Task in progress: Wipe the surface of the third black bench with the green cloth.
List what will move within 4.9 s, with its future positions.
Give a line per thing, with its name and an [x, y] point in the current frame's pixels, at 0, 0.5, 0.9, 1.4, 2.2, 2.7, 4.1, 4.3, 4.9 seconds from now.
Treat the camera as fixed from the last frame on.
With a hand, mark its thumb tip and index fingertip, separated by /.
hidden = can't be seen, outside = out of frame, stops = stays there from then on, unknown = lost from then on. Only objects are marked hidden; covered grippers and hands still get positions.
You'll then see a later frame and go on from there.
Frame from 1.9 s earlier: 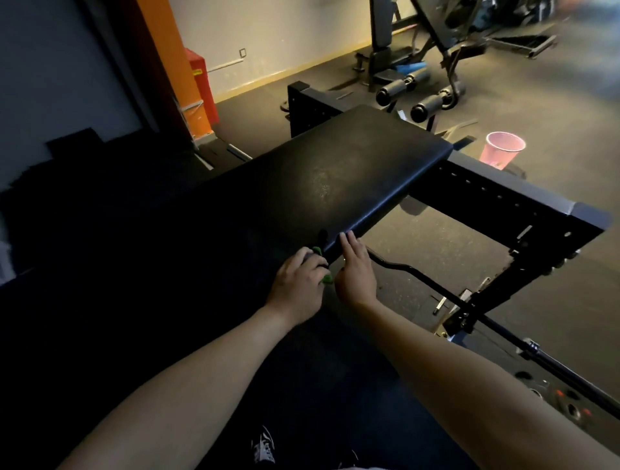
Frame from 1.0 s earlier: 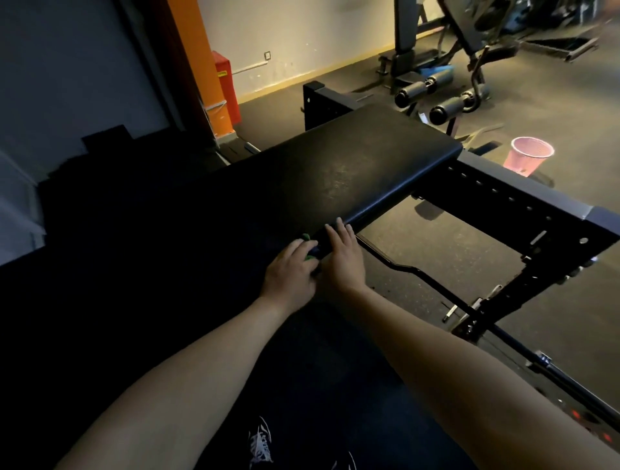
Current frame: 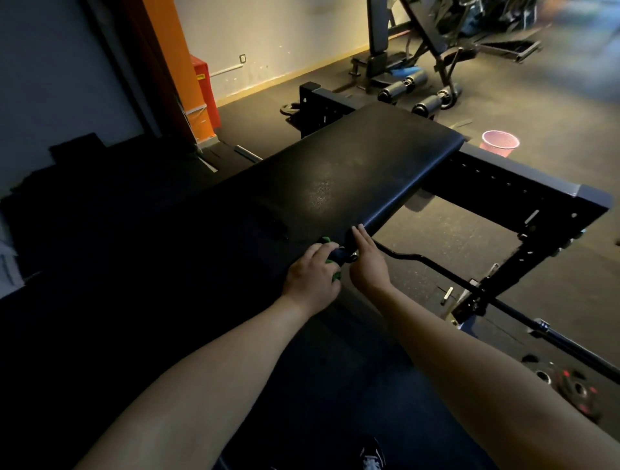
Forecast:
green and black cloth: [333, 256] [334, 264] [357, 247] [359, 239] [376, 201] [367, 228] [330, 255] [315, 272] [315, 295]
left hand: [339, 276]/[337, 269] [334, 278]/[338, 266] [347, 266]/[346, 224] [337, 261]/[333, 232] [345, 252]/[334, 224] [343, 254]/[335, 225] [300, 290]/[288, 256] stops
right hand: [355, 263]/[356, 225] [343, 260]/[344, 247] [369, 241]/[371, 233] [357, 238]/[356, 233] [371, 211]/[369, 202] [364, 227]/[361, 225] [324, 252]/[322, 248] [312, 272]/[312, 265] [305, 291]/[308, 284]

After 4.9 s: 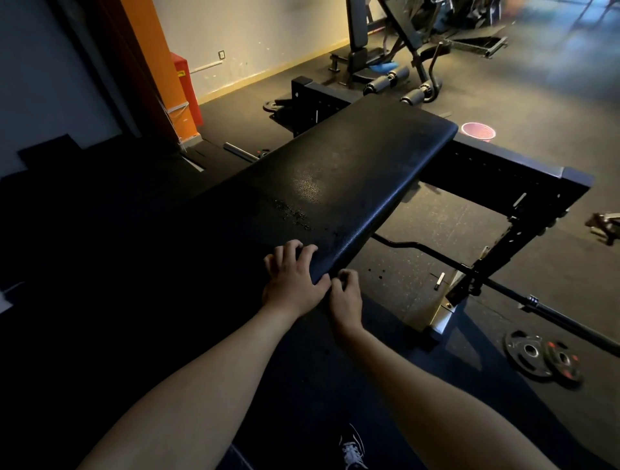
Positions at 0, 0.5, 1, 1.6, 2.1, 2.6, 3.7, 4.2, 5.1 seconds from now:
green and black cloth: [340, 279] [340, 246] [326, 213] [260, 183] [269, 194] [289, 207] [319, 224] [278, 210] [286, 218]
left hand: [328, 272]/[313, 243] [326, 272]/[313, 245] [296, 228]/[275, 205] [297, 227]/[266, 205] [295, 226]/[270, 204] [291, 227]/[268, 204] [291, 231]/[271, 203] [287, 234]/[267, 199] [285, 235]/[271, 203]
right hand: [330, 276]/[332, 270] [333, 248]/[335, 240] [330, 218]/[324, 201] [263, 188]/[258, 169] [271, 197]/[263, 180] [298, 215]/[289, 197] [324, 227]/[320, 210] [285, 214]/[270, 199] [291, 222]/[284, 206]

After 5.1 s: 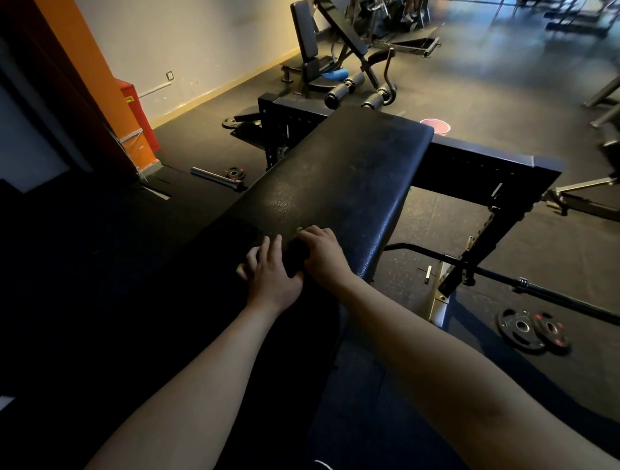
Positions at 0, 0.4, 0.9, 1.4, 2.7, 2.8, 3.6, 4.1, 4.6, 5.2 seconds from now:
green and black cloth: [296, 250] [367, 276] [324, 258] [259, 226] [335, 278] [324, 274] [337, 295] [318, 288] [370, 290] [351, 277]
left hand: [298, 269]/[277, 236] [303, 269]/[289, 240] [325, 250]/[318, 236] [271, 243]/[263, 227] [341, 302]/[349, 287] [319, 295]/[327, 277] [341, 317]/[336, 290] [317, 303]/[323, 295] [373, 313]/[358, 268] [351, 312]/[335, 264]
right hand: [303, 254]/[292, 238] [370, 282]/[365, 273] [322, 279]/[317, 223] [354, 266]/[352, 248] [356, 283]/[358, 262] [355, 284]/[357, 262] [356, 308]/[357, 277] [354, 305]/[355, 278] [372, 286]/[380, 268] [360, 290]/[349, 276]

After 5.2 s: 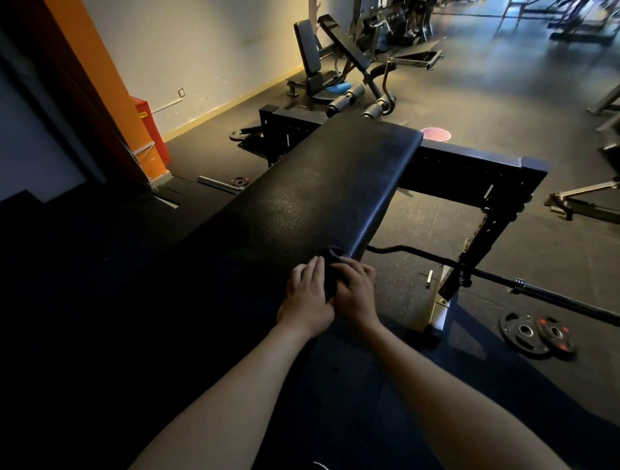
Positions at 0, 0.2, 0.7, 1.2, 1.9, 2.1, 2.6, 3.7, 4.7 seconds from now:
green and black cloth: [333, 266] [337, 262] [346, 254] [373, 247] [337, 295] [345, 273] [303, 301] [276, 315] [274, 308]
left hand: [332, 296]/[317, 252] [333, 293]/[318, 253] [334, 292]/[321, 253] [335, 291]/[320, 256] [328, 304]/[319, 262] [319, 318]/[300, 276] [303, 327]/[280, 288] [286, 351]/[258, 309] [288, 352]/[258, 309]
right hand: [341, 277]/[331, 264] [344, 265]/[339, 244] [349, 268]/[347, 252] [362, 256]/[380, 235] [332, 320]/[328, 293] [343, 298]/[341, 268] [312, 328]/[295, 301] [285, 326]/[268, 305] [287, 316]/[272, 296]

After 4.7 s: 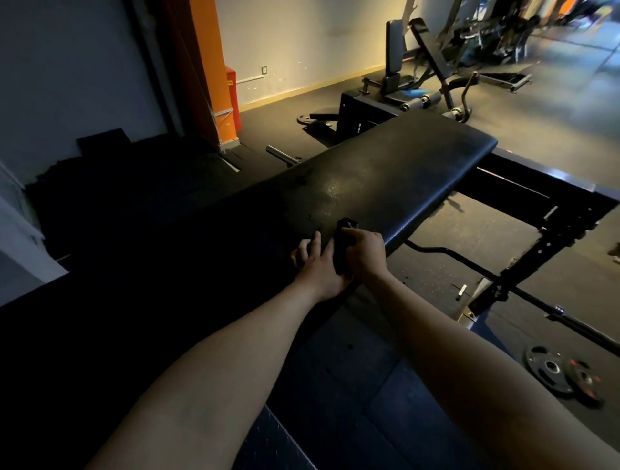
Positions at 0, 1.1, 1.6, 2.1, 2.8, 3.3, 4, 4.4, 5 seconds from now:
green and black cloth: [344, 237] [357, 238] [353, 255] [378, 233] [389, 240] [379, 271] [373, 248] [342, 208] [352, 194]
left hand: [351, 270]/[332, 235] [351, 275]/[338, 240] [341, 273]/[342, 245] [344, 277]/[346, 233] [365, 274]/[372, 239] [368, 276]/[374, 241] [356, 263]/[365, 244] [297, 224]/[307, 208] [292, 191]/[290, 172]
right hand: [353, 245]/[343, 229] [365, 255]/[366, 227] [354, 276]/[359, 253] [390, 247]/[399, 227] [391, 252]/[401, 232] [373, 279]/[385, 261] [367, 261]/[372, 247] [341, 212]/[340, 211] [355, 199]/[357, 197]

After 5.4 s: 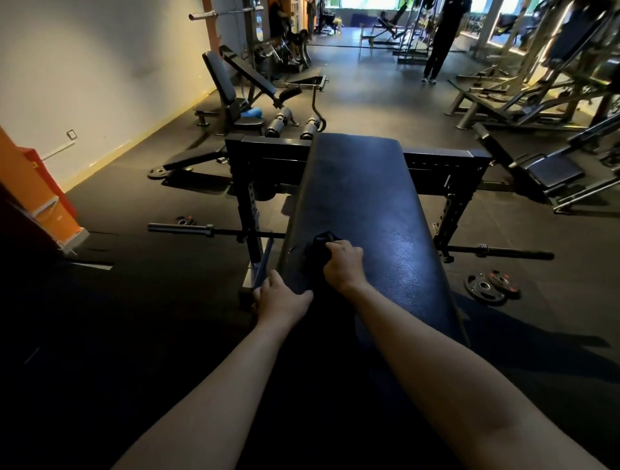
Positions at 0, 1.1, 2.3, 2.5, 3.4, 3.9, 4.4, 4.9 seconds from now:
green and black cloth: [322, 248] [330, 228] [284, 264] [294, 274] [275, 290] [289, 285] [342, 276] [319, 290]
left hand: [310, 287]/[270, 266] [310, 286]/[273, 267] [303, 289]/[283, 270] [296, 294]/[273, 277] [306, 324]/[266, 291] [304, 324]/[260, 287] [307, 319]/[258, 289] [316, 324]/[296, 287]
right hand: [335, 262]/[324, 254] [339, 237]/[329, 218] [293, 268]/[280, 261] [302, 286]/[288, 273] [290, 293]/[274, 284] [305, 292]/[286, 281] [355, 287]/[342, 277] [332, 296]/[317, 285]

